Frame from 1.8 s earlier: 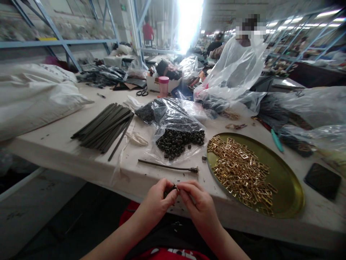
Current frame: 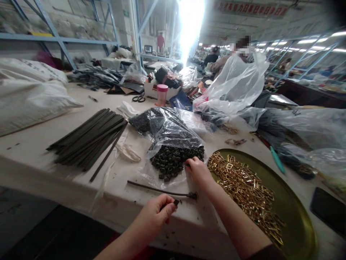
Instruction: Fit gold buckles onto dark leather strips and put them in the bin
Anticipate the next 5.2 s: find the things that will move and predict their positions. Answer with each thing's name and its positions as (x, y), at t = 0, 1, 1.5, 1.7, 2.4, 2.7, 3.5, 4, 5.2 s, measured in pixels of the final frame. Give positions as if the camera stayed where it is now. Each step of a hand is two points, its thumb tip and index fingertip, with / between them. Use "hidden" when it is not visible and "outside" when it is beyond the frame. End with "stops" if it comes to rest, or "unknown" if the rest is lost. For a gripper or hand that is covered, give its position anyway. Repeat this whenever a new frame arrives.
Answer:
dark leather strip with gold buckle: (170, 205) (169, 218) (169, 221) (169, 221) (173, 222) (167, 221) (166, 235) (173, 245) (173, 246)
small dark keeper loop: (187, 164) (177, 221) (175, 223) (177, 221) (178, 224) (172, 223) (176, 237) hidden hidden
left hand: (176, 206)/(174, 213) (177, 224)/(171, 237) (175, 227)/(170, 241) (175, 230)/(172, 242) (173, 232)/(175, 230) (169, 226)/(172, 215) (175, 249)/(174, 247) (180, 259)/(176, 259) (175, 257)/outside
right hand: (187, 166)/(185, 167) (180, 226)/(181, 234) (181, 226)/(174, 223) (181, 224)/(178, 224) (177, 230)/(178, 228) (184, 226)/(173, 227) (182, 239)/(178, 224) (185, 246)/(181, 246) (185, 238)/(182, 242)

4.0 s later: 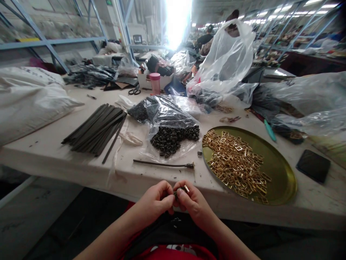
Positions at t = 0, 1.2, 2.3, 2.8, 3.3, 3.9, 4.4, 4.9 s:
dark leather strip with gold buckle: (172, 196) (172, 197) (175, 194) (155, 158) (158, 159) stops
dark leather strip: (115, 140) (115, 140) (115, 140) (115, 140) (117, 130) (169, 177) (167, 205) (165, 193)
left hand: (176, 198)/(173, 199) (173, 199)/(173, 209) (176, 193)/(175, 204) (174, 164)/(172, 166) (114, 141)/(112, 143) (158, 192)/(160, 190) (177, 201)/(174, 195) (175, 187)/(172, 185)
right hand: (179, 189)/(177, 192) (181, 189)/(180, 193) (183, 187)/(175, 183) (185, 167)/(186, 162) (182, 167)/(185, 157) (190, 167)/(188, 172) (183, 178)/(182, 177) (176, 184)/(174, 184)

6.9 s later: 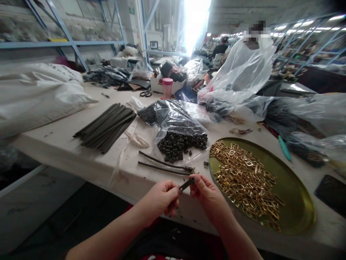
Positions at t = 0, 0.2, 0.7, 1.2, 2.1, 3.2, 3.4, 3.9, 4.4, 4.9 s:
dark leather strip: (173, 196) (170, 210) (167, 208) (170, 199) (177, 180) (171, 188) stops
gold buckle: hidden hidden hidden hidden (214, 151) (183, 185) (179, 188) (179, 190) (180, 184) (179, 186)
left hand: (182, 189)/(179, 196) (182, 196)/(181, 204) (178, 191)/(185, 201) (180, 197)/(176, 203) (181, 177)/(178, 188) (183, 188)/(181, 193) (178, 187)/(176, 193) (180, 187)/(179, 193) (177, 185)/(176, 190) (178, 186)/(176, 191)
right hand: (196, 177)/(189, 179) (191, 182)/(186, 185) (188, 183)/(185, 186) (186, 188)/(186, 190) (215, 154)/(213, 156) (186, 183)/(182, 181) (182, 190)/(182, 180) (181, 189)/(183, 184) (180, 187)/(180, 187) (183, 192)/(181, 193)

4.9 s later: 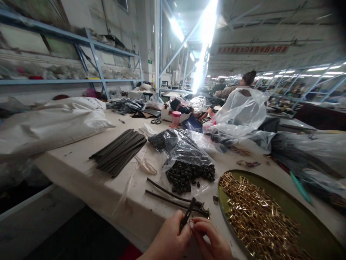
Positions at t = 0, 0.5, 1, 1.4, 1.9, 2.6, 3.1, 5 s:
dark leather strip: (183, 223) (187, 230) (188, 230) (190, 229) (190, 232) (192, 236) (194, 237) (197, 235)
gold buckle: (192, 224) (195, 230) (200, 231) (200, 230) (198, 230) (201, 235) (204, 239) (216, 225)
left hand: (190, 224)/(188, 230) (194, 235)/(192, 238) (203, 236)/(200, 239) (203, 235)/(201, 239) (203, 233)/(199, 241) (206, 241)/(202, 247) (209, 243)/(205, 248) unknown
right hand: (196, 232)/(193, 233) (198, 229)/(198, 237) (207, 242)/(202, 239) (205, 236)/(201, 238) (205, 232)/(202, 236) (208, 242)/(205, 243) (211, 247)/(208, 247) (221, 225)/(218, 224)

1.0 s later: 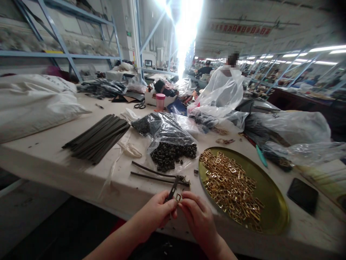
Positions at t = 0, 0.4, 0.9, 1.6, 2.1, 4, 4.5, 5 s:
gold buckle: (179, 198) (178, 197) (177, 197) (179, 201) (182, 203) (191, 190) (187, 191) (175, 203)
left hand: (180, 200)/(178, 203) (181, 200)/(179, 203) (180, 198)/(177, 206) (183, 204)/(180, 209) (185, 205)/(183, 209) unknown
right hand: (184, 204)/(180, 204) (182, 201)/(180, 203) (182, 198)/(180, 201) (185, 205)/(183, 206) (187, 208)/(184, 208) (194, 189)/(193, 189) (189, 189)/(189, 188) (178, 199)/(178, 198)

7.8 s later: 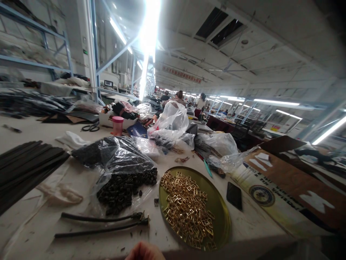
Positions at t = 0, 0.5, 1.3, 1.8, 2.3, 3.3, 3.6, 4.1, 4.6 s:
gold buckle: hidden hidden outside outside outside outside outside outside (128, 259)

